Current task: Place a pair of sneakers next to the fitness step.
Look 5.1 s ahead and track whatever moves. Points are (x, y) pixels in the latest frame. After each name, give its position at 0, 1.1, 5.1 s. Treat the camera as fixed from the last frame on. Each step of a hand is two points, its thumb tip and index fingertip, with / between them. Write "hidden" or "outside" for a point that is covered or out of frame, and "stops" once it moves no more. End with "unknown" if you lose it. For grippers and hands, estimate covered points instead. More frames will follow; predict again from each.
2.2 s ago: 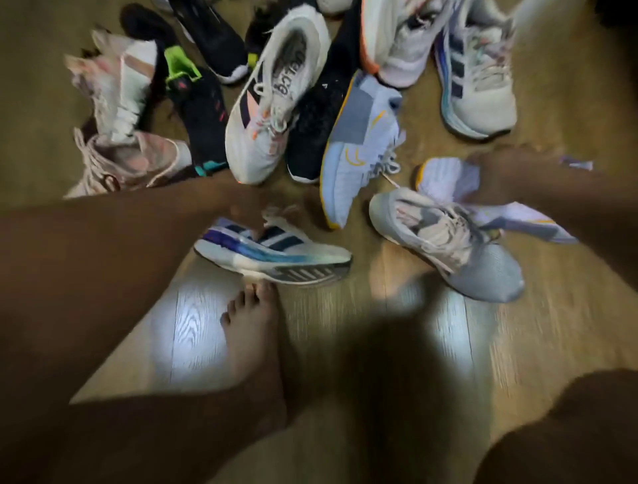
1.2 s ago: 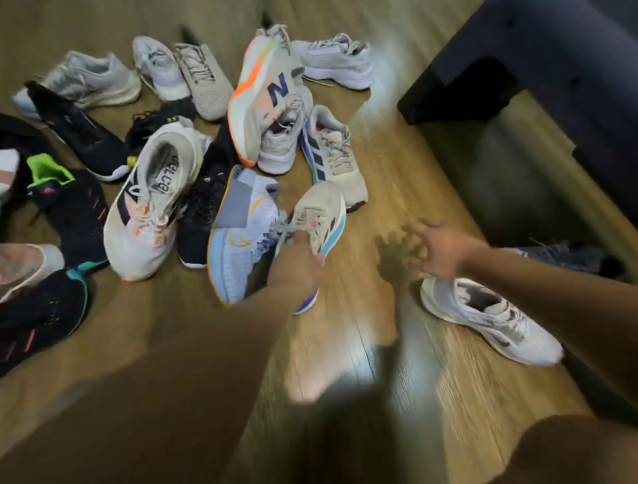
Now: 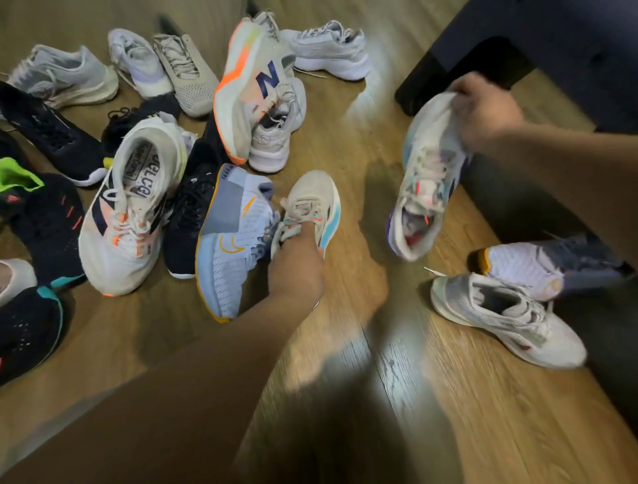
white Adidas sneaker with blue-purple sole: (309, 220) (355, 155) (360, 164)
white Adidas sneaker with blue-purple sole: (431, 175) (378, 191) (428, 183)
lavender Nike trainer with orange accents: (548, 267) (583, 270) hidden
left hand: (318, 246)/(313, 224) (368, 189)/(367, 153) unknown
right hand: (450, 103)/(440, 98) (598, 287)/(593, 279) unknown

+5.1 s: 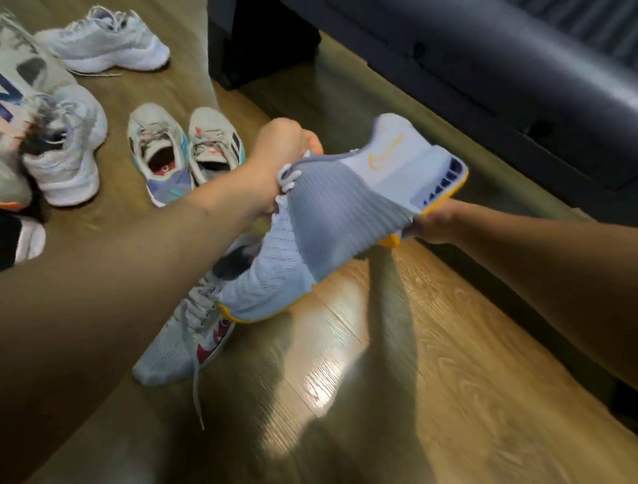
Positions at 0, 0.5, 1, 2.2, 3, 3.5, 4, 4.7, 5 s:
lavender Nike trainer with orange accents: hidden (329, 207) (306, 232) (315, 235) (295, 237) (291, 233) (285, 243) (280, 234) (285, 233)
lavender Nike trainer with orange accents: hidden hidden (192, 335) (318, 141) (343, 221) (341, 234) (325, 222) (315, 214) (317, 218)

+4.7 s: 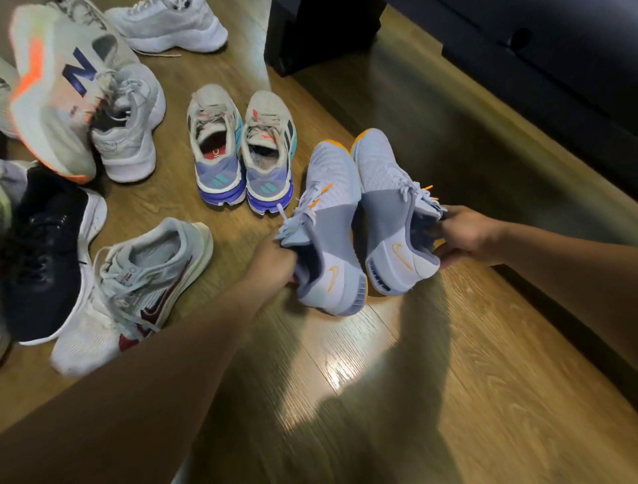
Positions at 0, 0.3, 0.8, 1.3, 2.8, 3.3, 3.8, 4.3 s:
lavender Nike trainer with orange accents: (393, 213) (393, 217) (189, 382) stops
white Nike sneaker with red swoosh: (135, 294) (135, 294) (135, 294) (109, 315) (216, 301) (203, 262) (179, 272) (153, 235)
white and orange New Balance sneaker: outside outside outside outside outside (99, 436) (87, 433) (87, 433)
left hand: (290, 256)/(300, 236) (317, 230)/(312, 223) (279, 227)/(272, 219) outside outside outside outside outside/(2, 254)
right hand: (428, 233)/(415, 224) (432, 230)/(418, 227) (388, 165)/(377, 149) (119, 273)/(103, 265) (223, 253)/(202, 267) (181, 241)/(175, 240) (173, 244)/(177, 245) (152, 201)/(146, 206)

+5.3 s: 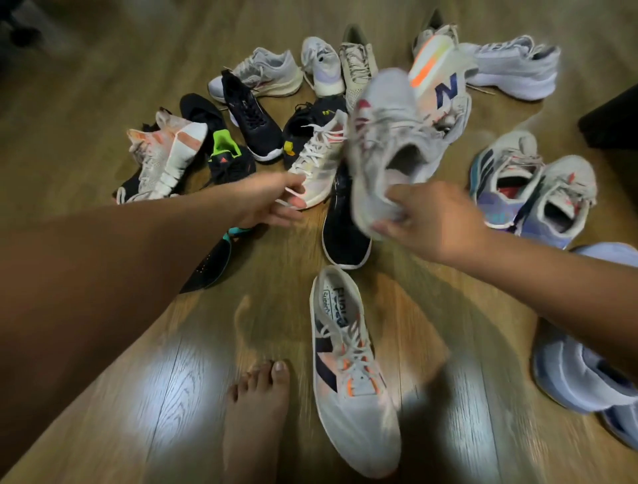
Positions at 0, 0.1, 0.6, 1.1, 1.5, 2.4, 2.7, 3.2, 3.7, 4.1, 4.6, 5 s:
white Nike sneaker with red swoosh: (389, 150) (340, 170) (258, 281) (251, 288) stops
white and orange New Balance sneaker: (354, 369) (354, 369) (347, 379) (384, 332) (474, 257) (486, 301) (476, 300) (511, 335) (501, 314) stops
white and orange New Balance sneaker: (439, 82) (439, 82) (439, 82) (439, 82) (439, 82) (377, 91) (386, 244) (437, 339) (436, 329) stops
left hand: (310, 179)/(310, 199) (309, 167)/(310, 192) (233, 282)/(234, 270) (231, 226)/(231, 232) (358, 159)/(356, 156) (310, 35)/(306, 54) (378, 167)/(362, 182) (437, 259)/(409, 234) (350, 195)/(350, 189) (176, 217)/(188, 212) (87, 315)/(98, 312) (139, 263)/(144, 262)
right hand: (377, 224)/(399, 214) (333, 222)/(343, 209) (330, 295)/(325, 280) (425, 311)/(407, 298) (514, 272)/(510, 282) (514, 311)/(517, 295) (500, 299)/(498, 267) (556, 356)/(581, 363) (395, 217)/(391, 193) (317, 242)/(324, 228) (229, 328)/(239, 319) (298, 265)/(295, 270)

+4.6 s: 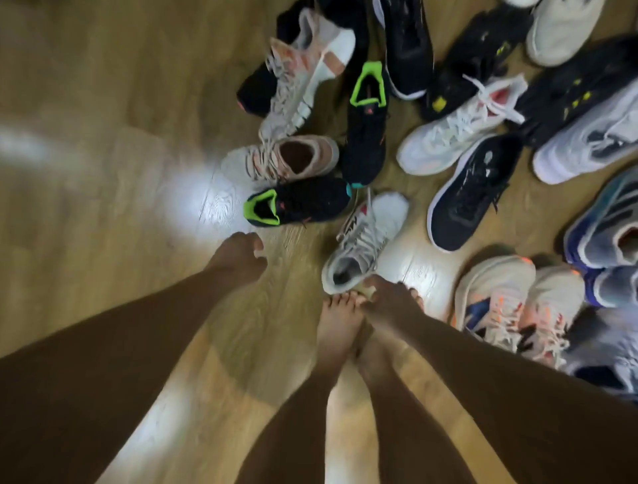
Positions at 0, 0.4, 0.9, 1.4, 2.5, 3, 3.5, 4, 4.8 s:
black sneaker with neon green collar: (297, 202) (297, 202) (297, 204) (244, 232) (230, 253) (210, 244) (192, 235) stops
black sneaker with neon green collar: (366, 125) (366, 125) (362, 131) (342, 158) (260, 235) (246, 246) (233, 257) stops
grey and pink sneaker: (281, 163) (281, 163) (281, 163) (281, 163) (281, 163) (281, 163) (276, 176) (290, 152) (286, 151)
grey and pink sneaker: (304, 75) (304, 75) (304, 75) (304, 75) (304, 75) (312, 106) (318, 131) (338, 151) (332, 171)
left hand: (261, 258)/(261, 250) (304, 237)/(299, 226) (293, 207)/(282, 215) (237, 240)/(235, 234) (253, 251)/(249, 226) unknown
right hand: (361, 302)/(362, 287) (427, 284)/(420, 281) (369, 129)/(369, 95) (349, 173)/(342, 157) (264, 231)/(248, 213) unknown

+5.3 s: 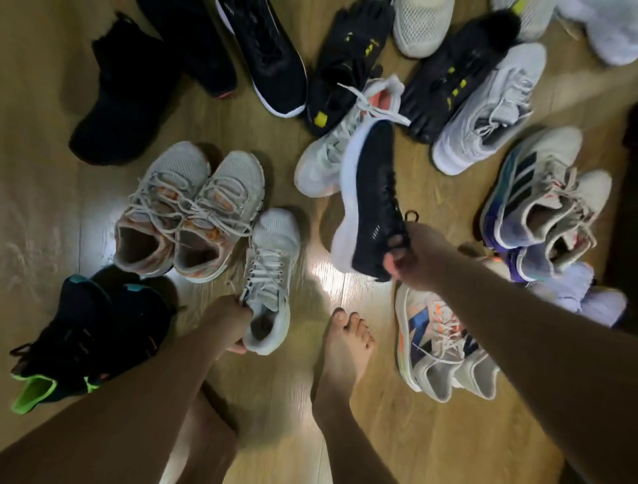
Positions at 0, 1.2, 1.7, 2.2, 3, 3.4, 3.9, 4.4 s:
black sneaker with white sole: (369, 200) (387, 206) (394, 221) (401, 233) (427, 220) (420, 216) stops
black sneaker with white sole: (264, 55) (264, 55) (265, 86) (265, 122) (386, 210) (376, 209) stops
white sneaker with pastel stripes: (344, 135) (344, 135) (344, 135) (344, 135) (344, 135) (347, 142) (299, 163) (308, 202)
left hand: (251, 309)/(247, 308) (246, 200)/(241, 192) unknown
right hand: (389, 232)/(384, 233) (410, 230)/(396, 229) unknown

